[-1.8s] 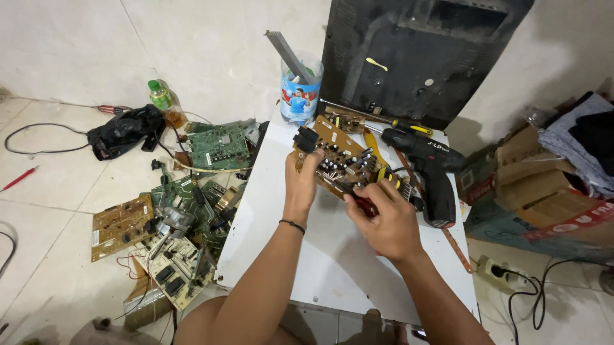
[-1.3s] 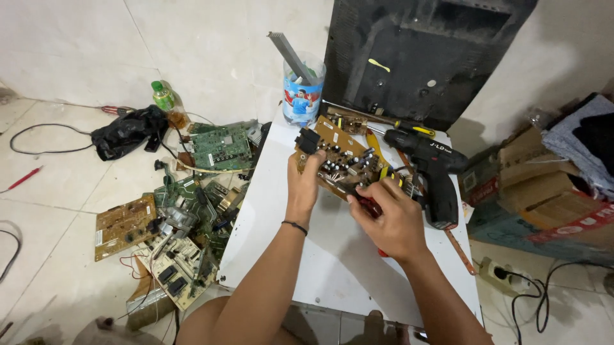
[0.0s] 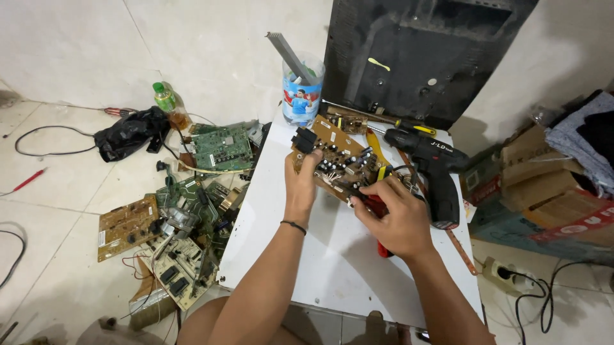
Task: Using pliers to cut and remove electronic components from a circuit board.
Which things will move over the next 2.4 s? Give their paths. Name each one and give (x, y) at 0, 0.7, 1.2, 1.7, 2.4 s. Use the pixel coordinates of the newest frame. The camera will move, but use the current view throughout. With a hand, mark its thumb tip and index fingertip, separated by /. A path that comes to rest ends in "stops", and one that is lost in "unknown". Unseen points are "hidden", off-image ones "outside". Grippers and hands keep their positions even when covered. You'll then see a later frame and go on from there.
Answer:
left hand: (322, 150)/(309, 149) (325, 150)/(312, 149) (327, 150)/(315, 149) (329, 152)/(320, 150) (331, 157)/(331, 164)

